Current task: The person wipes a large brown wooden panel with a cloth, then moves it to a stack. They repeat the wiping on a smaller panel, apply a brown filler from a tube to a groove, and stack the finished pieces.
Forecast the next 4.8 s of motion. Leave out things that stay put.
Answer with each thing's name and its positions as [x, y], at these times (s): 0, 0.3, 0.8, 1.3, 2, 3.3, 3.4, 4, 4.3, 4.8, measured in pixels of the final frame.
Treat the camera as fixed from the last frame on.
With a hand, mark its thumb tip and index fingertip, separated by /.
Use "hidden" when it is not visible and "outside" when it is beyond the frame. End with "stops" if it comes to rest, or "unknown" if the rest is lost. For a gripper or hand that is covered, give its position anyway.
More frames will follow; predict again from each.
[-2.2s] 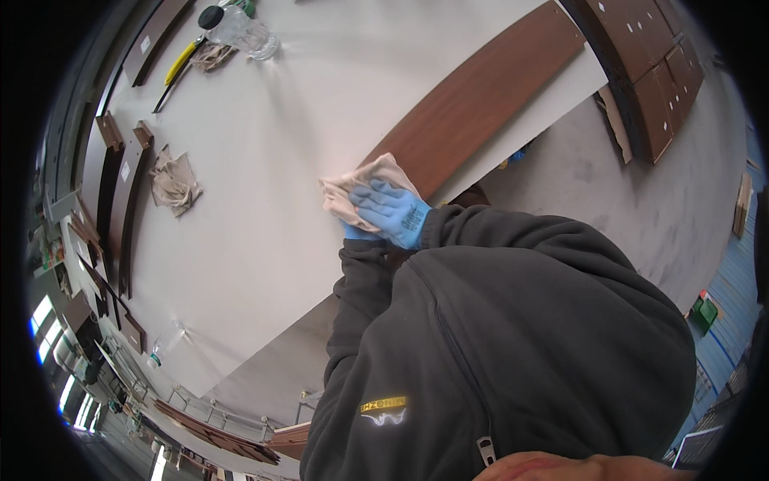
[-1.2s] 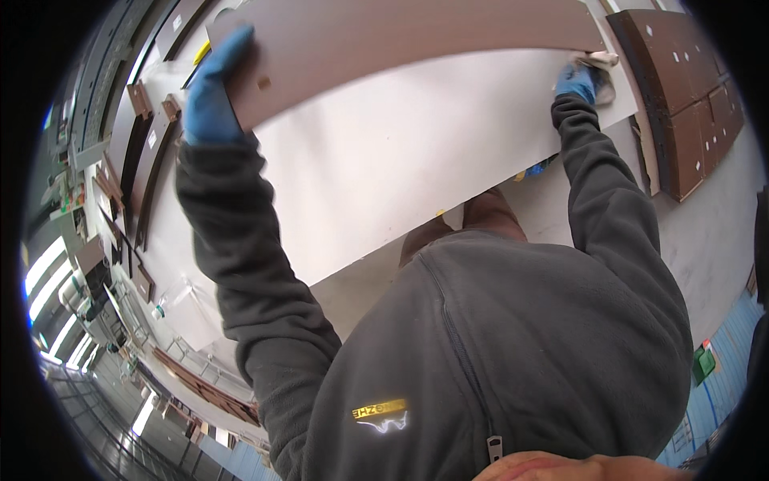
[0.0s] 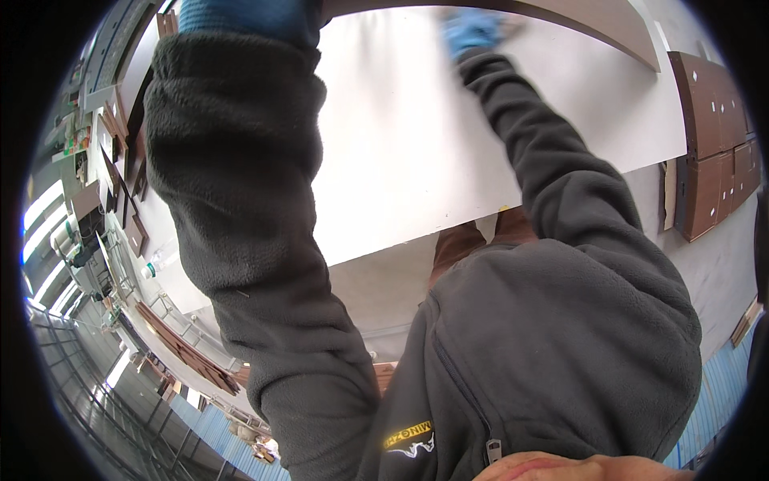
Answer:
curved brown wooden panel: [517, 6] [465, 3] outside outside outside [548, 122] [545, 122] [520, 138] stops
beige wiping cloth: [493, 22] [337, 257] [549, 143] [602, 93] [694, 166] [680, 149] [678, 148] [694, 100] [626, 34] [499, 13]
right hand: [431, 16]/[447, 11] [338, 263]/[323, 257] [558, 166]/[558, 142] [595, 125]/[600, 107] [685, 157]/[687, 153] [680, 156]/[679, 156] [679, 156]/[677, 157] [700, 111]/[698, 106] [632, 34]/[627, 31] [489, 31]/[486, 7]

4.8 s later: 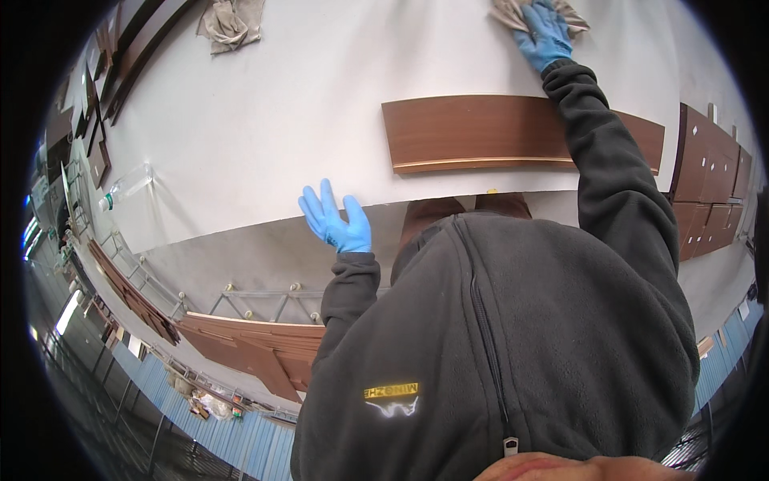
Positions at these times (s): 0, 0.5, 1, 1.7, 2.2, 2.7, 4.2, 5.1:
beige wiping cloth: [538, 14] [524, 20] stops
brown filler tube: hidden hidden outside outside outside outside outside [526, 97]
left hand: [348, 199]/[325, 183] [316, 179]/[282, 159] [288, 81]/[269, 69] unknown
right hand: [523, 27]/[528, 5] [315, 177]/[296, 154] [486, 22]/[490, 2] [510, 9]/outside [509, 12]/outside [510, 10]/outside outside [509, 105]/[501, 87]

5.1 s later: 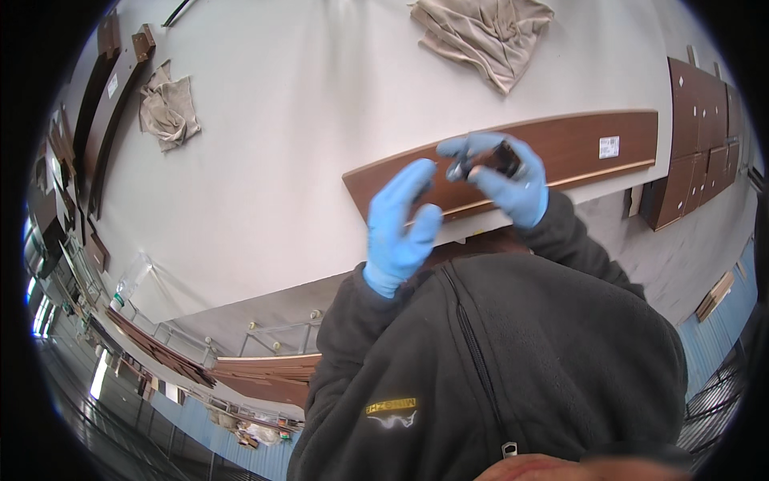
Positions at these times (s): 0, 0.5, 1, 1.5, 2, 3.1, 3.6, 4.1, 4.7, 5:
brown filler tube: [495, 161] [481, 241] [480, 261] [467, 212] [474, 188] [463, 186] stops
left hand: [435, 208]/[423, 170] [451, 250]/[457, 237] [444, 264]/[454, 250] [420, 221]/[443, 209] [409, 198]/[422, 193] [386, 197]/[406, 195] stops
right hand: [478, 165]/[466, 143] [465, 249]/[462, 226] [470, 258]/[465, 232] [453, 213]/[445, 199] [462, 186]/[473, 165] [448, 182]/[462, 167] stops

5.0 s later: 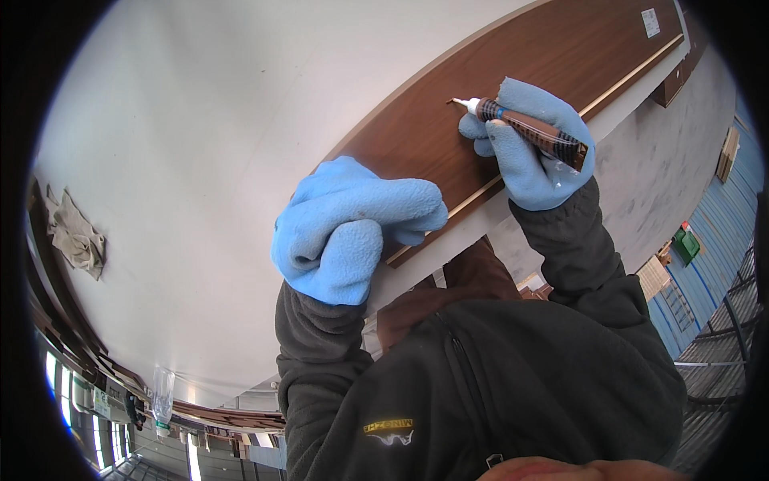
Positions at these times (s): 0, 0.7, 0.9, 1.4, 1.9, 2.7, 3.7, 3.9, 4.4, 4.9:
brown filler tube: [529, 129] [574, 201] [561, 209] [551, 211] [551, 208] [553, 210] [549, 211] [570, 216] [631, 319] [636, 343]
left hand: [374, 230]/[417, 195] [366, 225]/[401, 182] [345, 220]/[388, 174] [327, 226]/[380, 170] [311, 228]/[375, 170] [312, 230]/[371, 169] [312, 226]/[368, 165] [337, 187]/[383, 148] [531, 317]/[562, 292] [545, 347]/[586, 317]
right hand: [485, 128]/[498, 92] [552, 206]/[563, 168] [537, 210]/[548, 181] [526, 211]/[540, 186] [524, 207]/[534, 181] [528, 202]/[523, 198] [524, 206]/[524, 193] [550, 218]/[557, 180] [602, 338]/[631, 271] [602, 362]/[633, 312]

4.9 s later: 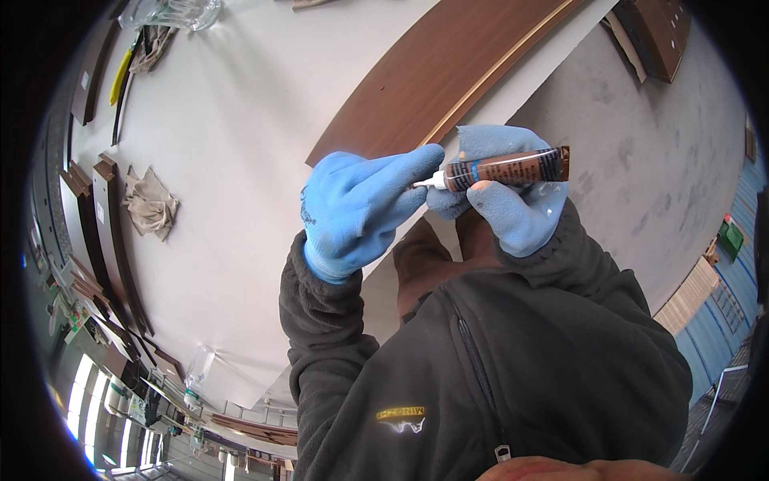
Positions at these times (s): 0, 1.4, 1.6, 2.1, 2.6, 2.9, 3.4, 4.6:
brown filler tube: [501, 170] [482, 139] [478, 150] [457, 164] [469, 160] [452, 179] [470, 154] [433, 83]
left hand: [425, 189]/[428, 149] [425, 167]/[422, 149] [345, 146]/[343, 137] [340, 145]/[341, 134] [337, 144]/[342, 135] unknown
right hand: [473, 190]/[462, 135] [463, 136]/[461, 111] [472, 141]/[471, 132] [451, 157]/[448, 142] [461, 153]/[462, 146] [445, 171]/[443, 161] [459, 150]/[451, 138] [415, 87]/[419, 76]

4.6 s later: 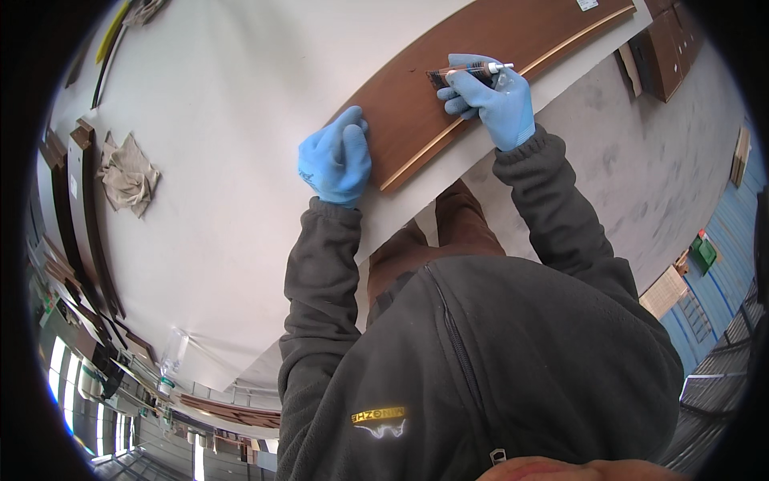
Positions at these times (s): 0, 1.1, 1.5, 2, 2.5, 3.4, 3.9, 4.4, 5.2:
curved brown wooden panel: [490, 48] [490, 48] [490, 48] [490, 48] [490, 48] [514, 30] [524, 33] [612, 85] [712, 198]
brown filler tube: [466, 75] [442, 62] [507, 35] [488, 51] outside hidden hidden hidden hidden
left hand: [357, 123]/[357, 110] [357, 123]/[358, 111] [358, 123]/[361, 111] [361, 124]/[363, 111] [364, 126]/[363, 117] [346, 129]/[328, 116] [370, 141]/[330, 167] [325, 199]/[317, 192] [620, 101]/[587, 68]
right hand: [450, 75]/[450, 63] [425, 63]/[429, 52] [491, 32]/[495, 26] [473, 55]/[473, 37] outside outside outside unknown

